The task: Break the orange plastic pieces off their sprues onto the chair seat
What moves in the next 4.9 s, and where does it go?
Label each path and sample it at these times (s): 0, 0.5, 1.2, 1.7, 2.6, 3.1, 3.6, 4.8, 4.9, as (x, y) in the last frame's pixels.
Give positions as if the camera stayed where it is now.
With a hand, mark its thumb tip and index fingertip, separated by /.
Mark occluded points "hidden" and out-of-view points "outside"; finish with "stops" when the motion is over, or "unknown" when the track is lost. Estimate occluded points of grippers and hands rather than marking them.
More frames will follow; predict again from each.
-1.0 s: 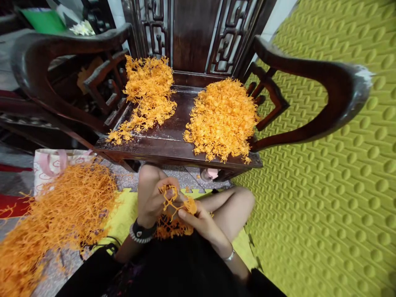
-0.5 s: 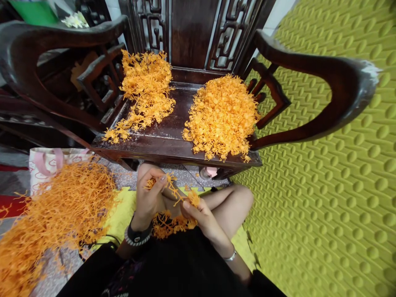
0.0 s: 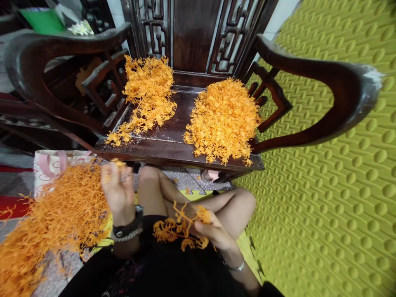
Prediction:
orange plastic sprue: (184, 226) (182, 216) (177, 225) (175, 226) (216, 258) (230, 268) hidden (224, 215) (225, 215)
handful of orange plastic pieces: (119, 165) (168, 194) hidden hidden hidden hidden (184, 204) (144, 199) (154, 203)
left hand: (121, 168)/(118, 174) (185, 198)/(180, 194) (187, 211)/(189, 209) (188, 200)/(178, 205) (232, 245)/(217, 249) (244, 258)/(219, 256) (200, 202)/(196, 211) (137, 175)/(147, 210) (155, 179)/(159, 206)
right hand: (193, 219)/(197, 229) (190, 210)/(195, 222) (177, 222)/(186, 231) (178, 212)/(190, 223) (234, 269)/(240, 271) outside unknown

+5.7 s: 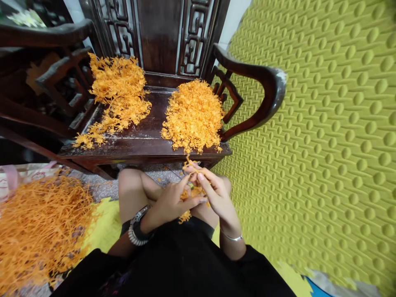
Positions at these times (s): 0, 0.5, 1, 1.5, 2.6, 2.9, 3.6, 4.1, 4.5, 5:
orange plastic sprue: (189, 193) (188, 199) (216, 180) (195, 200) (192, 228) (209, 190) (195, 190) (191, 188) (240, 193) (228, 198)
handful of orange plastic pieces: hidden hidden (143, 195) (164, 190) (114, 194) (92, 196) (167, 175) (157, 172) (170, 137) (184, 100)
left hand: (202, 196)/(197, 185) (191, 181)/(185, 193) (144, 187)/(152, 194) (171, 181)/(167, 192) unknown
right hand: (199, 173)/(193, 182) (200, 163)/(194, 175) (263, 154)/(250, 160) (204, 160)/(196, 153) (192, 228)/(202, 238) (220, 187)/(221, 186) (201, 183)/(204, 187) (209, 174)/(220, 189) (252, 182)/(264, 203) (247, 185)/(256, 204)

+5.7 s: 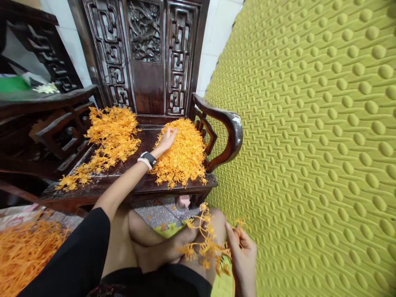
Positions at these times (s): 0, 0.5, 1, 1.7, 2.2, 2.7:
orange plastic sprue: (209, 243) (184, 233) (148, 262) (144, 254) (144, 238) (156, 258)
left hand: (176, 129)/(178, 130) (184, 252)/(192, 225) (153, 225)/(161, 219) (137, 223)/(147, 212) (147, 220)/(137, 218) (127, 245)/(132, 246)
right hand: (228, 225)/(237, 245) (208, 209)/(201, 223) (154, 229)/(154, 235) (158, 259)/(158, 235) (145, 234)/(150, 246) (172, 247)/(190, 247)

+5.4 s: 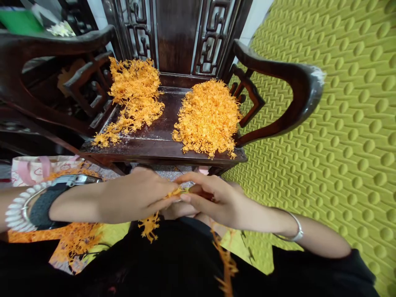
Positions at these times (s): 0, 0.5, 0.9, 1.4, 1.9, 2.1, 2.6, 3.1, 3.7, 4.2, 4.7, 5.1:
orange plastic sprue: (198, 216) (197, 259) (255, 219) (251, 201) (251, 200) (246, 202) (203, 199) (182, 201) (169, 206) (162, 219) (194, 204) (189, 201)
handful of orange plastic pieces: hidden hidden hidden hidden hidden hidden hidden hidden hidden hidden (132, 178) (117, 173)
right hand: (183, 200)/(177, 195) (205, 255)/(225, 280) (248, 218)/(260, 239) (246, 191)/(242, 205) (254, 192)/(247, 202) (249, 190)/(243, 201) (205, 184)/(202, 194) (181, 187)/(180, 197) (170, 206)/(171, 216) (174, 224)/(181, 237) (191, 195)/(189, 207) (191, 191)/(192, 204)

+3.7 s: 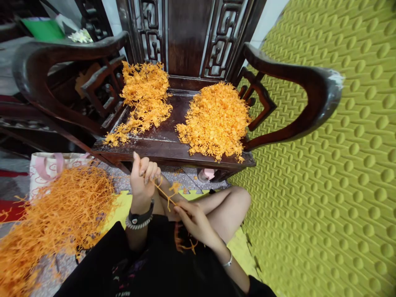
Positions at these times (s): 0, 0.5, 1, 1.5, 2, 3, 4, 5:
orange plastic sprue: (174, 208) (168, 220) (200, 208) (195, 204) (184, 210) (178, 210) (250, 227) (236, 197)
handful of orange plastic pieces: hidden hidden (140, 178) (126, 173) (113, 168) (157, 181) (94, 164) (181, 132)
left hand: (136, 152)/(140, 175) (82, 164)/(115, 189) (105, 170)/(140, 180) (171, 168)/(180, 172) (93, 159)/(118, 171) (173, 188)/(160, 186) (116, 155)/(112, 166) (178, 136)/(176, 136)
right hand: (175, 208)/(176, 218) (179, 226)/(186, 240) (197, 198)/(195, 210) (198, 194)/(198, 207) (182, 213)/(181, 227) (172, 205)/(171, 214) (249, 218)/(247, 228) (249, 187)/(243, 199)

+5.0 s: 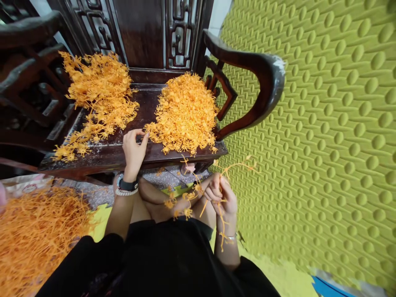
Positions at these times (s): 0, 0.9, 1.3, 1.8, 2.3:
orange plastic sprue: (210, 188) (191, 188) (191, 184) (193, 199) (256, 213)
left hand: (147, 135)/(145, 136) (163, 191)/(165, 192) (174, 191)/(178, 187) (149, 193)/(155, 197) (114, 162)/(118, 148)
right hand: (220, 177)/(217, 189) (196, 175)/(197, 189) (194, 176)/(197, 191) (215, 180)/(217, 198) (309, 208)/(302, 222)

